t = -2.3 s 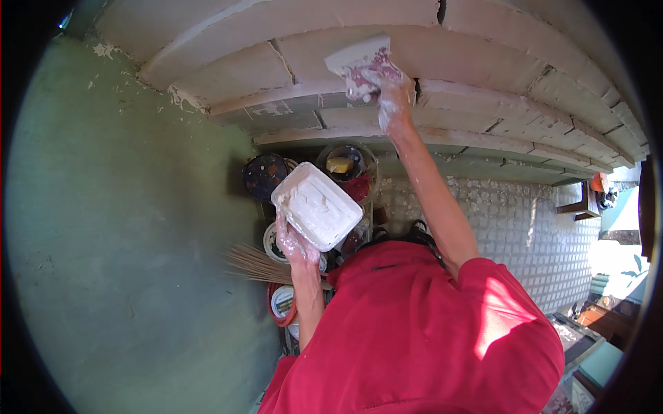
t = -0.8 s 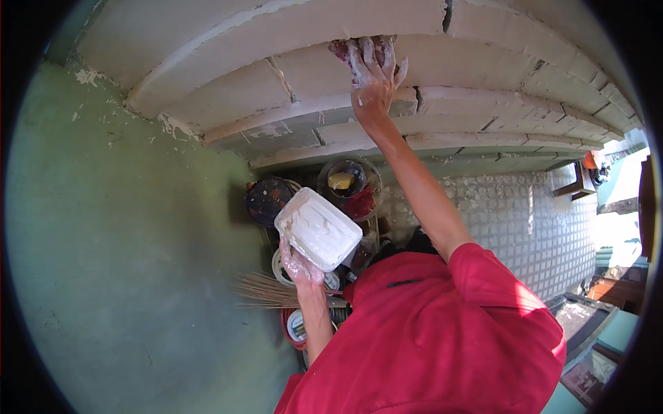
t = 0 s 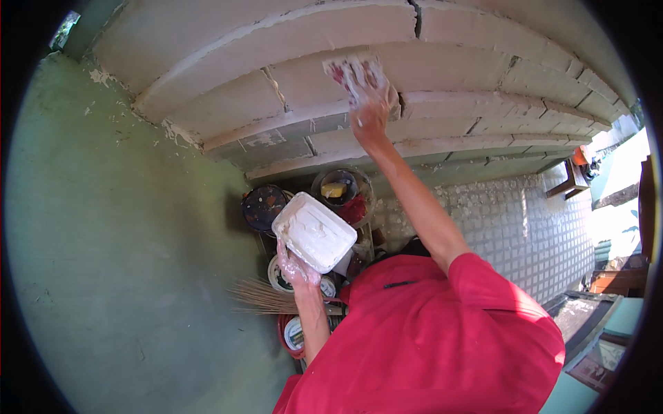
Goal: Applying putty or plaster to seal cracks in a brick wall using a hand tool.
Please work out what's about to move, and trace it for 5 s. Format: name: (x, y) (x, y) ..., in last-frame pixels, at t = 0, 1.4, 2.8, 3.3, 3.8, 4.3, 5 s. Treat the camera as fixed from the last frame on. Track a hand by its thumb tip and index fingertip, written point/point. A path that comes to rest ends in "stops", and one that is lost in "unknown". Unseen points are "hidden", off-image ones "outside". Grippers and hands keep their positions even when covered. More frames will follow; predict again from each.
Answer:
white plastic putty tub: (315, 232) hidden (329, 224) (322, 224) (331, 215) (360, 198) (368, 192)
red putty scraper: (355, 79) (385, 81) (377, 95) (377, 81) (348, 100) (388, 174) (384, 174)
right hand: (352, 100)/(347, 74) (377, 107)/(386, 76) (364, 115)/(366, 80) (367, 99)/(372, 72) (348, 119)/(348, 110) (391, 185)/(390, 174) (390, 178)/(388, 170)

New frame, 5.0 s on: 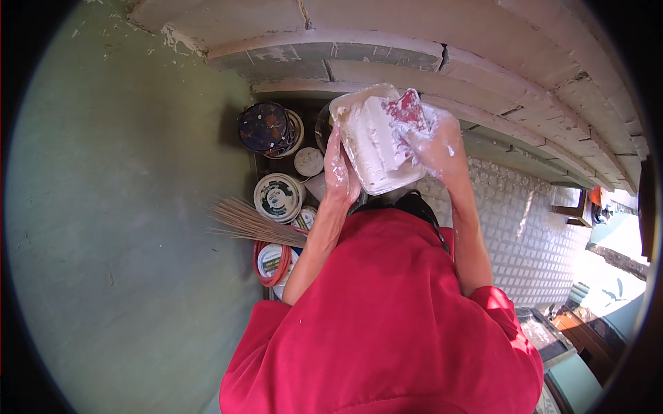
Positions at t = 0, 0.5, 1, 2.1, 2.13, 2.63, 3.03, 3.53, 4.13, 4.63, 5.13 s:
white plastic putty tub: (375, 140) (383, 147) (385, 136) (314, 138) (313, 138) (309, 147) (309, 152) (306, 155) stops
red putty scraper: (399, 126) (388, 130) (395, 133) (372, 31) (372, 27) (385, 33) (360, 30) (347, 25) (363, 31) (353, 26) outside
left hand: (335, 126)/(359, 113) (347, 128)/(367, 116) (344, 119)/(365, 109) (274, 141)/(288, 124) (273, 142)/(287, 125) (271, 151)/(284, 133) (271, 156)/(284, 138) unknown
right hand: (404, 133)/(405, 124) (398, 143)/(402, 133) (403, 136)/(398, 127) (359, 24)/(369, 24) (358, 19)/(368, 18) (368, 23)/(379, 23) (340, 30)/(347, 28) (329, 24)/(336, 23) (350, 42)/(357, 32) (369, 61)/(364, 23) (356, 19)/outside

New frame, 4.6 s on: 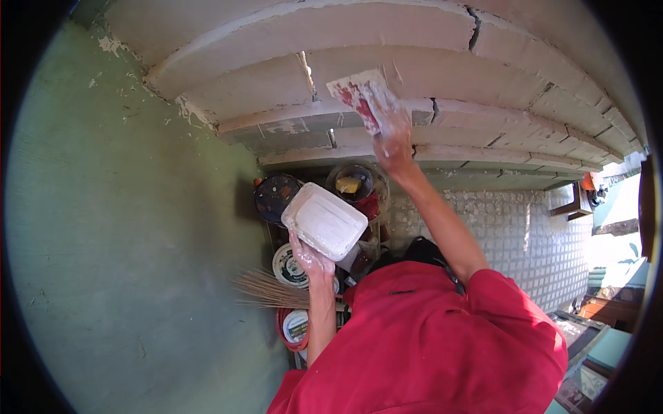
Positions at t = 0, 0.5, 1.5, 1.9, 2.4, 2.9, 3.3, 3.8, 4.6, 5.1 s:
white plastic putty tub: (322, 224) (321, 222) (325, 219) (321, 223) (308, 225) stops
red putty scraper: (359, 97) (352, 66) (353, 99) (417, 102) (374, 97) (337, 92) (351, 71) (369, 70) (315, 77) (321, 69)
right hand: (376, 128)/(370, 94) (357, 88)/(352, 56) (361, 123)/(354, 96) (410, 115)/(410, 106) (366, 123)/(366, 93) (342, 112)/(339, 83) (347, 90)/(351, 58) (360, 96)/(366, 64) (322, 110)/(315, 77) (329, 93)/(311, 62)

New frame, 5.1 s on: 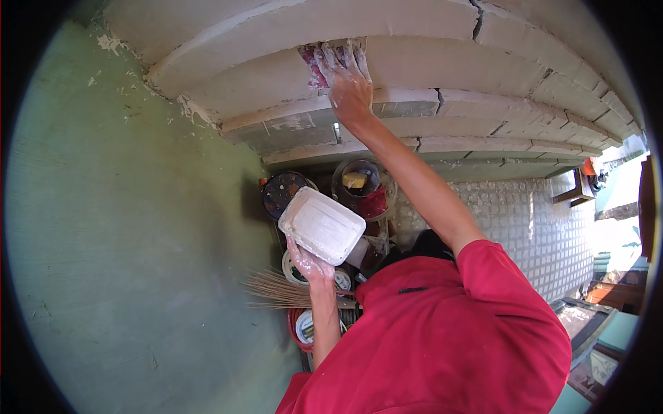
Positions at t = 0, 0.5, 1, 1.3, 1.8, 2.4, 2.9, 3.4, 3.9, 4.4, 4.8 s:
white plastic putty tub: (320, 221) (317, 224) (314, 226) (318, 221) (317, 218) (317, 214) (309, 220) (317, 220) (310, 228) (308, 232) (297, 248)
red putty scraper: (327, 62) (341, 62) (366, 61) (377, 101) (321, 93) (321, 91) (340, 71) (326, 69) (338, 112) (313, 89) (278, 81)
right hand: (336, 85)/(317, 55) (349, 87)/(335, 61) (373, 83)/(357, 58) (387, 118)/(372, 96) (332, 116)/(326, 86) (332, 116)/(332, 91) (352, 91)/(349, 68) (325, 92)/(328, 56) (359, 108)/(348, 106) (309, 108)/(313, 105) (269, 109)/(274, 107)

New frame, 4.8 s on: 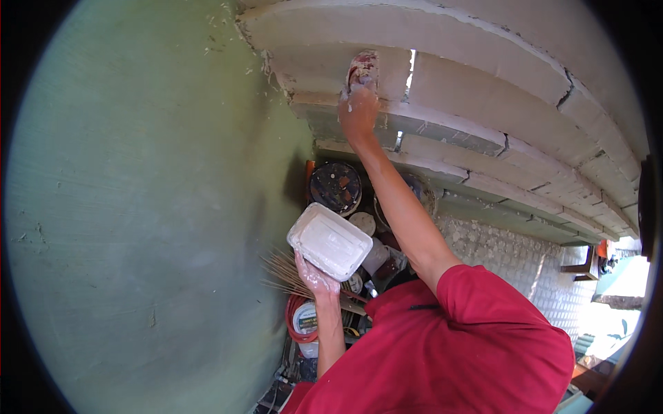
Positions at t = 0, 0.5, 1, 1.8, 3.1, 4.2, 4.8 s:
white plastic putty tub: (330, 241) (329, 256) (328, 255) (327, 253) (406, 223) (436, 219) (442, 215)
red putty scraper: (363, 72) (305, 85) (387, 78) (370, 107) (416, 197) (443, 236) (449, 205)
left hand: (295, 250)/(305, 231) (294, 267)/(304, 247) unknown
right hand: (345, 95)/(351, 96) (307, 98)/(314, 99) (398, 99)/(390, 76) (378, 122)/(356, 102) (428, 223)/(428, 203) (460, 249)/(452, 235) (462, 211)/(460, 204)

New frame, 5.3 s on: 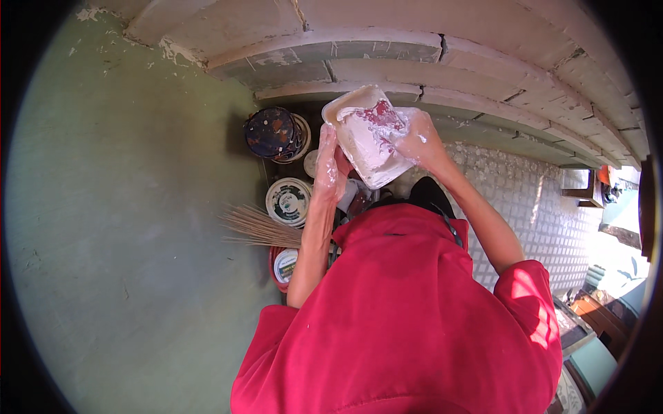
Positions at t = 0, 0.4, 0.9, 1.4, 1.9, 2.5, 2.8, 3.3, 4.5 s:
white plastic putty tub: (369, 137) (367, 143) (369, 149) (366, 149) (336, 157) (311, 187) (311, 186) (313, 184) (299, 202)
red putty scraper: (373, 128) (367, 138) (372, 142) (372, 140) (324, 74) (277, 48) (273, 49) (283, 45) (245, 15)
left hand: (329, 129)/(339, 117) (331, 131)/(342, 123) (337, 130)/(349, 124) (328, 130)/(346, 122) (296, 155)/(311, 141) (276, 190)/(289, 174) unknown
right hand: (390, 136)/(391, 125) (379, 145)/(378, 139) (379, 147)/(371, 140) (387, 147)/(375, 136) (333, 78)/(327, 69) (268, 44)/(275, 42) (267, 40)/(274, 41) (270, 39)/(278, 38) (239, 28)/(248, 20)

